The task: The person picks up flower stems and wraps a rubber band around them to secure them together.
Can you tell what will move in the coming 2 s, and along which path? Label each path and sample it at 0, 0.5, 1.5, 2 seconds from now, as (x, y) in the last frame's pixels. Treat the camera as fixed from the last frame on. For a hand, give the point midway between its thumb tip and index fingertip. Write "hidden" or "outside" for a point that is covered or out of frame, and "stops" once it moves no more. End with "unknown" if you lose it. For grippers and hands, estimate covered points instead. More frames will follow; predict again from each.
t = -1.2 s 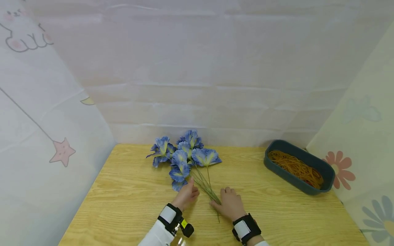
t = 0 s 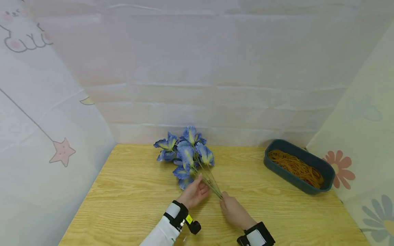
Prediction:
bunch of blue iris flowers: (188, 158) (185, 152) (176, 150) (169, 147)
left hand: (209, 176) (210, 166) (201, 166) (196, 164)
right hand: (224, 203) (227, 208) (232, 211) (252, 201)

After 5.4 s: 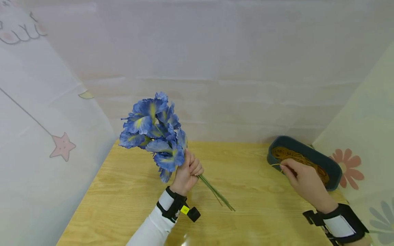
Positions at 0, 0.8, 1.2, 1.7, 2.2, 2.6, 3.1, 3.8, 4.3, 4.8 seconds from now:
bunch of blue iris flowers: (163, 139) (164, 141) (163, 140) (163, 141) (163, 140) (164, 141) (163, 140) (161, 141) (170, 145) (175, 148)
orange rubber band: (278, 167) (239, 212) (234, 207) (228, 198) (223, 195) (221, 197) (215, 197) (213, 195) (210, 192) (215, 185)
left hand: (190, 159) (190, 159) (190, 159) (190, 160) (190, 160) (190, 161) (190, 161) (188, 161) (196, 168) (199, 171)
right hand: (286, 168) (245, 206) (240, 201) (233, 191) (225, 189) (224, 191) (215, 187) (216, 193) (212, 185) (221, 171)

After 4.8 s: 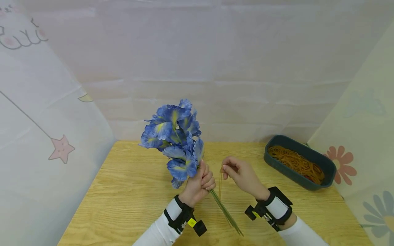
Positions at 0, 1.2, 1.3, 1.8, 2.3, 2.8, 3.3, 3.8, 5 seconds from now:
bunch of blue iris flowers: (180, 148) (164, 150) (163, 150) (172, 145) (174, 147) (165, 150) (157, 145) (167, 140) (170, 151)
orange rubber band: (220, 183) (215, 194) (214, 194) (216, 203) (220, 198) (223, 187) (221, 172) (218, 180) (221, 184)
left hand: (205, 170) (196, 163) (195, 163) (200, 169) (199, 174) (193, 162) (194, 151) (203, 158) (196, 160)
right hand: (226, 169) (211, 205) (210, 209) (217, 215) (235, 188) (235, 182) (223, 185) (223, 188) (231, 182)

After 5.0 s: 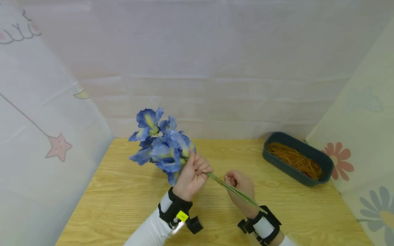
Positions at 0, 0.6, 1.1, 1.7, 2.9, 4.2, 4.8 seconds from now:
bunch of blue iris flowers: (169, 148) (152, 149) (161, 139) (171, 133) (163, 144) (171, 140) (198, 139)
orange rubber band: (220, 181) (215, 174) (217, 182) (210, 190) (206, 185) (212, 189) (217, 203)
left hand: (195, 157) (189, 155) (199, 159) (196, 157) (186, 156) (198, 158) (214, 169)
right hand: (230, 179) (218, 190) (225, 189) (234, 186) (236, 209) (231, 208) (224, 197)

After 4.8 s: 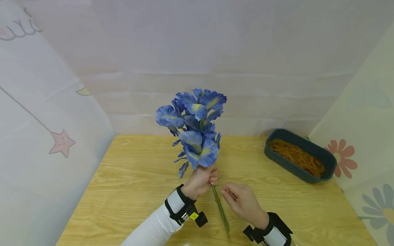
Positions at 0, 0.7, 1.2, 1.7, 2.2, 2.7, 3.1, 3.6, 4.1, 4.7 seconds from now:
bunch of blue iris flowers: (199, 135) (197, 136) (197, 135) (193, 132) (192, 131) (190, 132) (191, 133) (193, 133) (195, 135) (191, 137)
right hand: (224, 193) (223, 174) (224, 170) (222, 182) (221, 187) (222, 193) (218, 194) (212, 193) (213, 198) (222, 192)

